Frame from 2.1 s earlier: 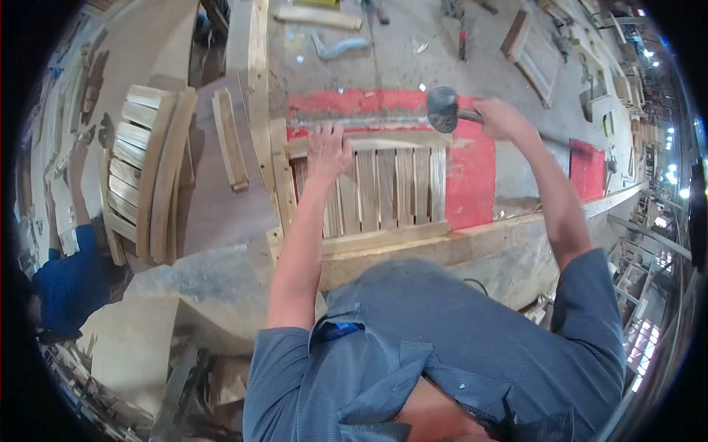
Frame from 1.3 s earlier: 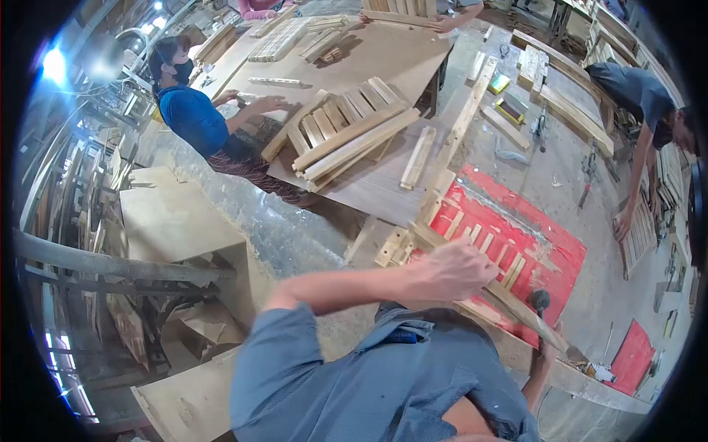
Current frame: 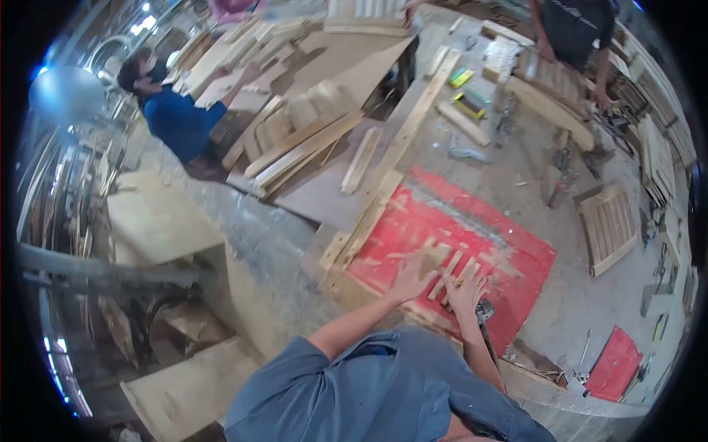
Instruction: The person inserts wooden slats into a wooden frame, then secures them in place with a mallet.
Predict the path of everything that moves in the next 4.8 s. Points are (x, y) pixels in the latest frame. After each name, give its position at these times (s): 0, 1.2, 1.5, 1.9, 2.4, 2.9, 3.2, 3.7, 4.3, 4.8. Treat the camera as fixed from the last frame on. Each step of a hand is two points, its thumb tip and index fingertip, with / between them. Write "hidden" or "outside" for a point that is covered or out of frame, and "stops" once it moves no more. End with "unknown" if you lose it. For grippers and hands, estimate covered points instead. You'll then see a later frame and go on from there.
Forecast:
slatted wooden panel: (301, 130) (298, 134) (301, 129) (286, 136) (279, 195) (415, 243) (423, 248) (425, 263) stops
curved wooden rail: (299, 138) (296, 136) (301, 129) (288, 138) (280, 205) (401, 254) (410, 259) (438, 279) (507, 252) (508, 243)
bunch of thin wooden sticks: (445, 271) (389, 248) (392, 253) (352, 77) (380, 105) (478, 339) (513, 358) (507, 303) (509, 287) (429, 279)
left hand: (434, 274)/(420, 251) (244, 157)/(245, 165) (248, 149)/(255, 154) (237, 165)/(244, 164) (218, 238)/(231, 234) (336, 224)/(340, 219) (354, 238)/(357, 233) (401, 262)/(395, 246) (406, 302)/(409, 293) (419, 286)/(418, 290)
right hand: (443, 279)/(476, 264) (412, 266)/(426, 257) (414, 262)/(423, 261) (351, 83)/(356, 70) (370, 106)/(376, 102) (472, 337)/(485, 337) (498, 354)/(508, 349) (491, 297)/(498, 286) (503, 279)/(516, 277) (432, 263)/(430, 263)

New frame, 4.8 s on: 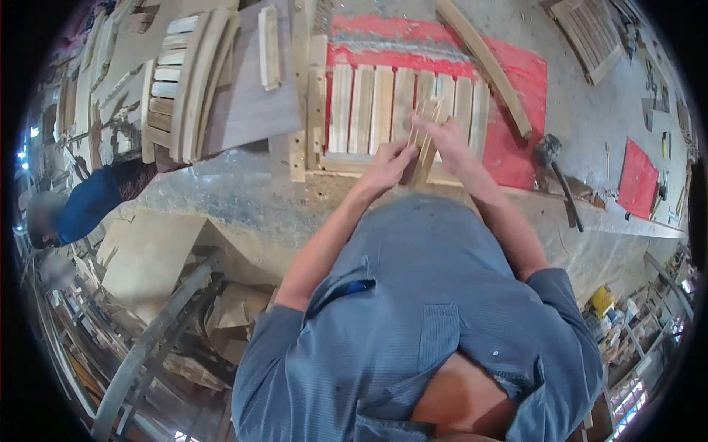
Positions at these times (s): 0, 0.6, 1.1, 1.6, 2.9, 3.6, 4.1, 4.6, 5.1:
bunch of thin wooden sticks: (427, 135) (388, 111) (368, 111) (382, 110) (412, 89) (438, 90) (433, 96) (433, 104) (454, 112)
left hand: (416, 147)/(416, 152) (346, 122)/(347, 132) (356, 84)/(355, 77) (369, 73)/(373, 62) (404, 65)/(400, 58) (428, 74)/(431, 68) (433, 80)/(434, 70) (434, 78)/(431, 72) (447, 78)/(447, 71)
right hand: (419, 114)/(415, 114) (376, 106)/(384, 108) (365, 101)/(376, 103) (369, 107)/(376, 107) (414, 90)/(421, 92) (429, 90)/(441, 95) (429, 100)/(439, 97) (431, 103)/(437, 103) (456, 110)/(461, 107)

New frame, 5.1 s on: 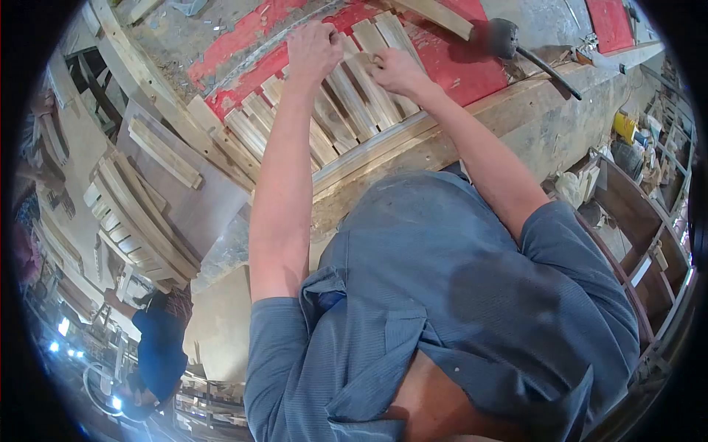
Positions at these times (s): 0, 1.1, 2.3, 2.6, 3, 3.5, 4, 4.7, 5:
black rubber mallet: (522, 51) (522, 51) (522, 51) (522, 51) (516, 48) outside outside (476, 36) (483, 75)
slatted wooden panel: (337, 102) (337, 102) (337, 102) (337, 102) (337, 102) (337, 102) (337, 102) (332, 110) (374, 116)
curved wooden rail: (434, 13) (434, 13) outside (282, 10) (280, 57) (279, 55) (274, 66) (288, 64) (342, 68)
bunch of thin wooden sticks: (374, 66) (387, 38) (331, 106) stops
left hand: (340, 38)/(336, 30) (360, 34)/(361, 21) outside/(318, 3) (315, 8)/(286, 1) (309, 50)/(282, 44) (288, 39)/(273, 40) (248, 67)/(245, 73) (278, 84)/(243, 79) (308, 141)/(215, 144)
right hand: (374, 64)/(378, 56) (388, 48)/(392, 49) (349, 78)/(352, 41) (461, 29)/(468, 18) (505, 55)/(513, 42) outside outside (487, 51)/(486, 37) (553, 44)/(513, 63)

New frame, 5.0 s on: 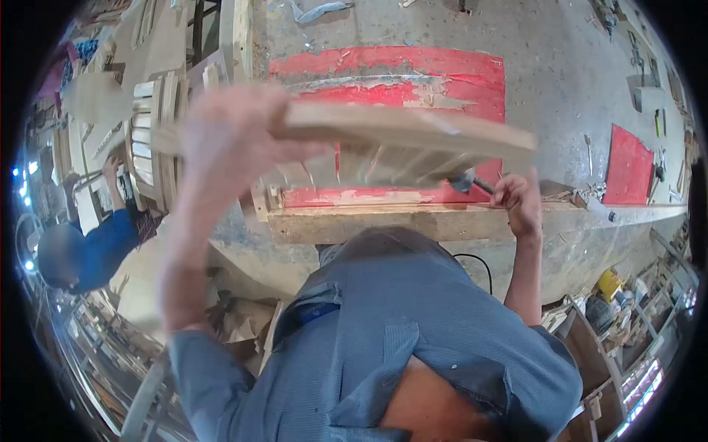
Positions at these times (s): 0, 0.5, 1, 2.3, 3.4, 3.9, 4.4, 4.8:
black rubber mallet: (476, 182) (494, 185) stops
slatted wooden panel: (360, 160) (540, 56) (532, 51) stops
curved wooden rail: (354, 124) (512, 60) outside outside outside hidden hidden hidden
slatted wooden panel: (155, 122) (155, 122) (155, 143) (168, 139) (195, 155) (355, 145) (355, 142) (352, 156)
curved wooden rail: (161, 122) (161, 122) (156, 141) (173, 141) (211, 158) (361, 167) (354, 168) (352, 139)
bunch of thin wooden sticks: (349, 151) (349, 151) (349, 151) (310, 144) (249, 111) (446, 194) (430, 176) (463, 174)
left hand: (316, 149)/(276, 122) (334, 99)/(301, 70) (154, 186)/(141, 201) (148, 200)/(157, 196) (163, 208)/(170, 206) (280, 144)/(270, 146) (342, 186)/(329, 164) (324, 153)/(320, 131)
right hand: (533, 171)/(495, 177) (576, 144)/(574, 138) (380, 130)/(416, 108) (285, 170)/(311, 127) (229, 114)/(238, 110) (429, 188)/(436, 182) (432, 188)/(438, 180) (447, 172)/(450, 174)

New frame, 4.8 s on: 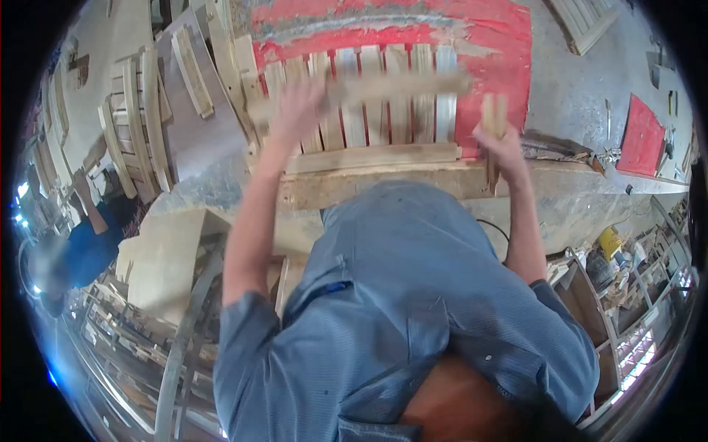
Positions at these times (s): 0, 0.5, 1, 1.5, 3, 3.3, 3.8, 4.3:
curved wooden rail: (360, 88) (314, 6) stops
bunch of thin wooden sticks: (493, 133) (377, 73) (330, 85) (316, 81) (395, 86) (392, 76) (419, 68) (443, 72)
left hand: (328, 107)/(322, 82) (366, 111)/(362, 111) (290, 117)/(288, 125) (291, 116)/(288, 119) (355, 48)/(361, 33) (363, 54)/(370, 46) (394, 57)/(404, 46) (418, 54)/(426, 41)
right hand: (476, 130)/(478, 131) (349, 67)/(355, 65) (302, 88)/(319, 82) (309, 96)/(321, 87) (367, 85)/(381, 83) (383, 79)/(392, 79) (409, 72)/(419, 75) (441, 72)/(447, 62)

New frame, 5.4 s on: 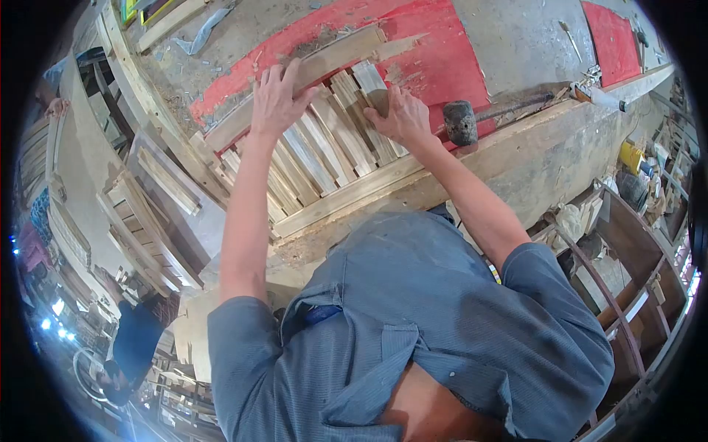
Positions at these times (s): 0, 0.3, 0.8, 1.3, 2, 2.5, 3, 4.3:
black rubber mallet: (478, 117) (478, 117) (469, 124) (263, 64) (247, 70) (236, 75) hidden (491, 129)
slatted wooden panel: (321, 149) (321, 149) (321, 149) (321, 149) (321, 149) (321, 149) (321, 149) outside
curved wooden rail: (297, 80) (293, 84) (301, 82) (300, 90) (308, 87) (312, 92) (309, 89) outside
left hand: (311, 87)/(297, 67) (303, 95)/(287, 74) (299, 99)/(277, 84) (264, 103)/(259, 99) (246, 114)/(243, 114) (247, 114)/(244, 115) (246, 115)/(244, 116) (456, 12)/outside
right hand: (367, 109)/(392, 96) (367, 111)/(392, 97) (480, 124)/(483, 111) (304, 41)/(315, 28) outside (285, 8)/outside (221, 41)/(215, 30) (590, 42)/(584, 20)

